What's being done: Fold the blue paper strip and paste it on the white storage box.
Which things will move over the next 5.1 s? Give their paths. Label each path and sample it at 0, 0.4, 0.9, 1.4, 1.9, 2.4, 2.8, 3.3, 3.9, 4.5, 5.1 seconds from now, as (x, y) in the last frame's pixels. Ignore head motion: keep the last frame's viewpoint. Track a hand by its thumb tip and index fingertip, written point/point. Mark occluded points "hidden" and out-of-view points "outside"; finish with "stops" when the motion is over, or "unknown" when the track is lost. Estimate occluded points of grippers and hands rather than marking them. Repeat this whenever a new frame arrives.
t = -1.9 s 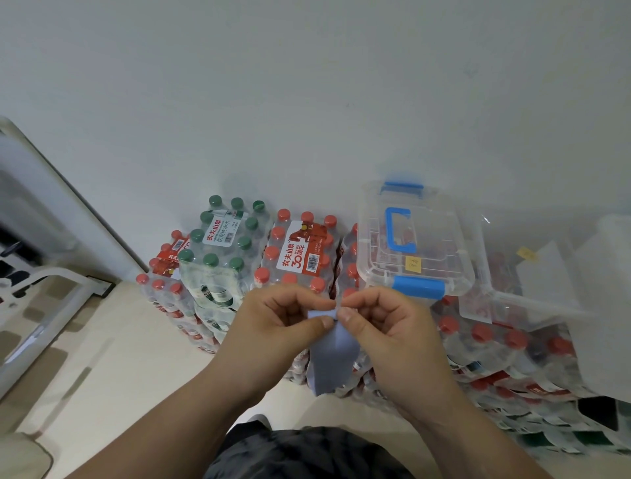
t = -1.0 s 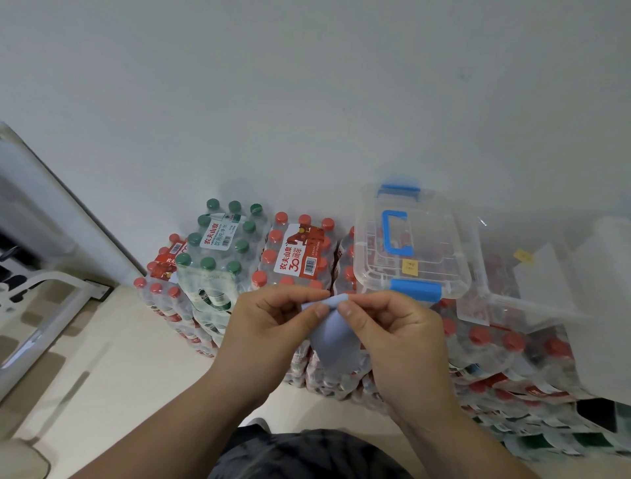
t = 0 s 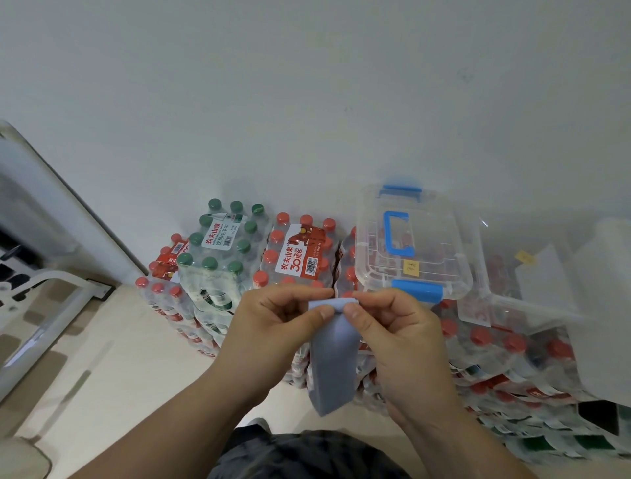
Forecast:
blue paper strip: (333, 352) (332, 338) (340, 344) (343, 347) (344, 335) (350, 330) (352, 337) (344, 339) (343, 336) (346, 330) (352, 333)
left hand: (326, 309)/(335, 292) (326, 310)/(334, 294) (328, 313)/(335, 292) (329, 314)/(338, 296) (331, 308)/(339, 288) (330, 312)/(342, 287) (343, 308)/(346, 288) (335, 310)/(334, 286) (339, 305)/(339, 288) (335, 309)/(341, 290) (342, 304)/(344, 286)
right hand: (350, 306)/(348, 300) (352, 306)/(350, 302) (351, 304)/(355, 301) (358, 302)/(361, 306) (362, 299)/(363, 304) (362, 296)/(364, 310) (361, 299)/(366, 304) (354, 303)/(360, 308) (360, 301)/(363, 302) (368, 301)/(367, 297) (369, 298)/(371, 303)

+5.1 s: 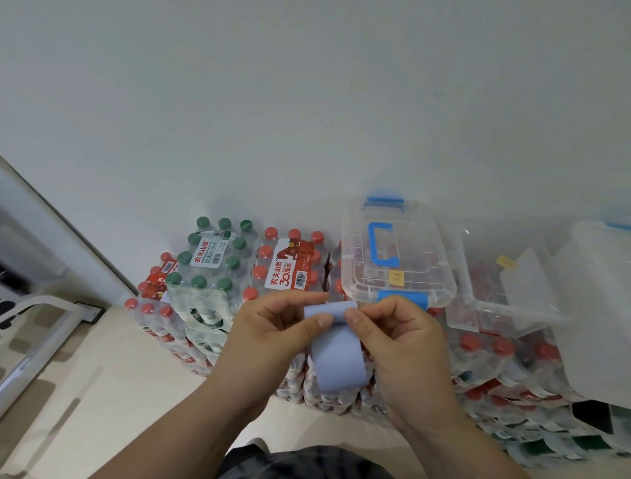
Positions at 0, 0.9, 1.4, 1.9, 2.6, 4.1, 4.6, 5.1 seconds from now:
blue paper strip: (336, 348) (333, 347) (337, 351) (351, 359) (343, 366) (349, 350) (359, 368) (353, 343)
left hand: (325, 319)/(327, 301) (320, 326)/(324, 301) (326, 328)/(333, 303) (336, 373)/(359, 304) (328, 374)/(332, 322) (333, 360)/(348, 318) (337, 361)/(372, 322) (341, 343)/(348, 295)
right hand: (351, 312)/(354, 316) (347, 315)/(353, 319) (346, 319)/(341, 324) (338, 324)/(350, 326) (341, 342)/(335, 324) (353, 342)/(351, 339) (346, 333)/(358, 325) (349, 322)/(360, 308)

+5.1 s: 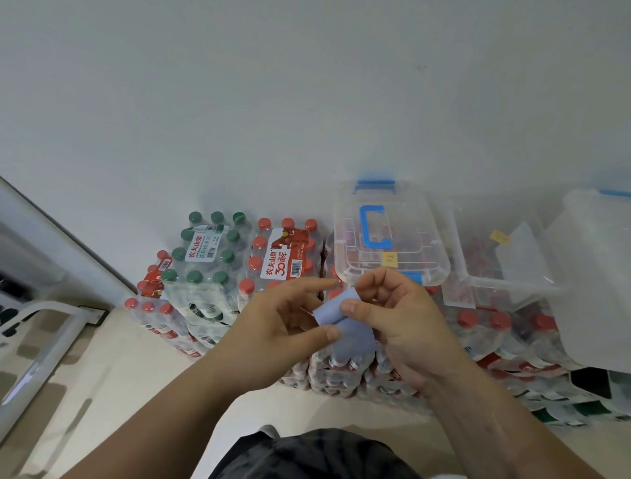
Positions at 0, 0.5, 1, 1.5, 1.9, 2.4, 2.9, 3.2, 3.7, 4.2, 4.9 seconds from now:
blue paper strip: (346, 325) (333, 323) (335, 329) (333, 320) (318, 305) (308, 268) (308, 211) (348, 193) (490, 235) outside outside
left hand: (333, 326)/(338, 278) (323, 313)/(328, 287) (327, 313)/(334, 297) (326, 311)/(337, 289) (311, 297)/(316, 284) (304, 267)/(306, 251) (311, 219)/(323, 194) (351, 199)/(363, 181) (484, 238)/(504, 225) outside outside
right hand: (341, 305)/(351, 290) (339, 292)/(346, 299) (343, 296)/(347, 305) (346, 295)/(352, 308) (330, 294)/(338, 288) (319, 272)/(326, 261) (323, 219)/(323, 202) (361, 193)/(371, 192) (505, 238)/(514, 222) outside outside

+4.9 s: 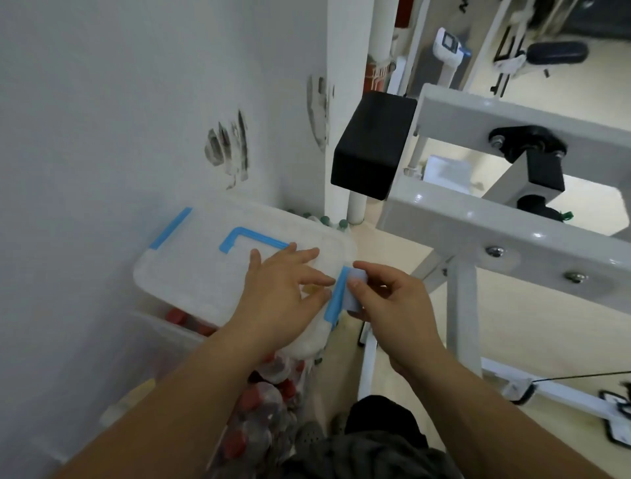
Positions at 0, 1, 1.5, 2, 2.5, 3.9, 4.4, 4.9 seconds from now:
blue paper strip: (355, 288) (376, 263) (258, 253) (261, 260) (292, 251) (350, 292) (343, 260) (274, 289)
white storage box lid with blue handle: (242, 269) (242, 269) (242, 269) (242, 269) (242, 269) (254, 259) (210, 260) (109, 428)
left hand: (329, 284)/(337, 277) (369, 283)/(339, 260) (202, 264)/(189, 252) (193, 266)/(143, 239) (222, 260)/(195, 238) (309, 295)/(297, 278) (302, 284)/(276, 268) (270, 349)/(242, 343)
right hand: (353, 276)/(351, 263) (372, 257)/(385, 234) (250, 238)/(269, 234) (256, 246)/(273, 247) (288, 235)/(305, 237) (349, 279)/(362, 282) (340, 240)/(353, 245) (265, 279)/(279, 273)

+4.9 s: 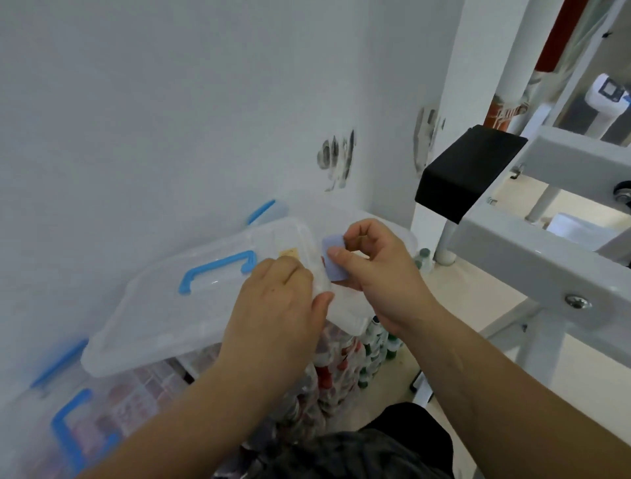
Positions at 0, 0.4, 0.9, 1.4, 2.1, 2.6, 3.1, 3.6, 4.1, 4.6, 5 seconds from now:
blue paper strip: (334, 257) (293, 278) (311, 255) (292, 240) (275, 263) hidden hidden hidden hidden hidden hidden
white storage box lid with blue handle: (209, 298) (172, 340) (169, 340) (173, 327) (172, 326) (173, 325) (176, 331) (175, 336) (171, 328) (284, 256) (322, 249)
left hand: (318, 300)/(300, 287) (276, 327)/(256, 324) (288, 266)/(261, 239) (291, 279)/(268, 247) (280, 274)/(259, 236) (280, 273)/(259, 236) (242, 281)/(213, 239) (168, 342)/(121, 303) (172, 360)/(133, 315) (264, 289)/(255, 234) (295, 260)/(303, 217)
right hand: (330, 248)/(342, 245) (284, 265)/(299, 263) (300, 251)/(316, 235) (283, 236)/(299, 239) (273, 270)/(282, 269) (282, 270)/(282, 269) (239, 231)/(240, 231) (200, 319)/(208, 279) (186, 319)/(200, 266) (306, 276)/(337, 230) (342, 290)/(376, 257)

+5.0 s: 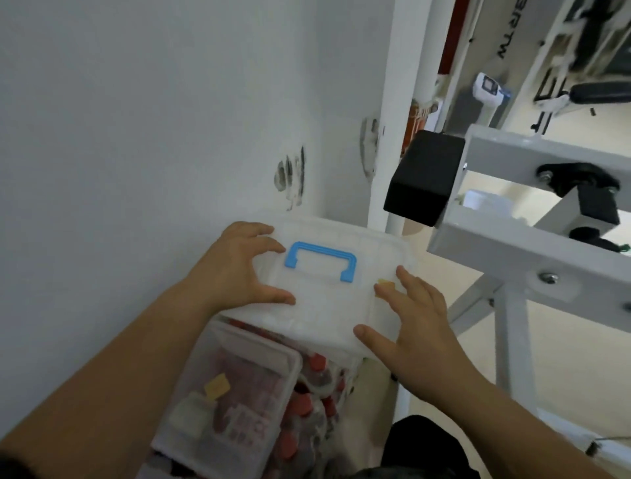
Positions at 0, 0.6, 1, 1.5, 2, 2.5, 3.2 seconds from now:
white storage box lid with blue handle: (317, 282) (307, 285) (303, 280) (308, 277) (311, 277) (316, 281) (316, 281)
left hand: (296, 303)/(286, 250) (308, 288)/(289, 237) (388, 342)/(386, 262) (383, 354)/(393, 275) (401, 354)/(393, 270) (282, 262)/(266, 236) (259, 263)/(237, 236)
right hand: (356, 324)/(375, 278) (353, 329)/(361, 299) (379, 306)/(410, 293) (388, 302)/(394, 282) (392, 295)/(403, 277) (337, 279)/(346, 242) (296, 282)/(298, 246)

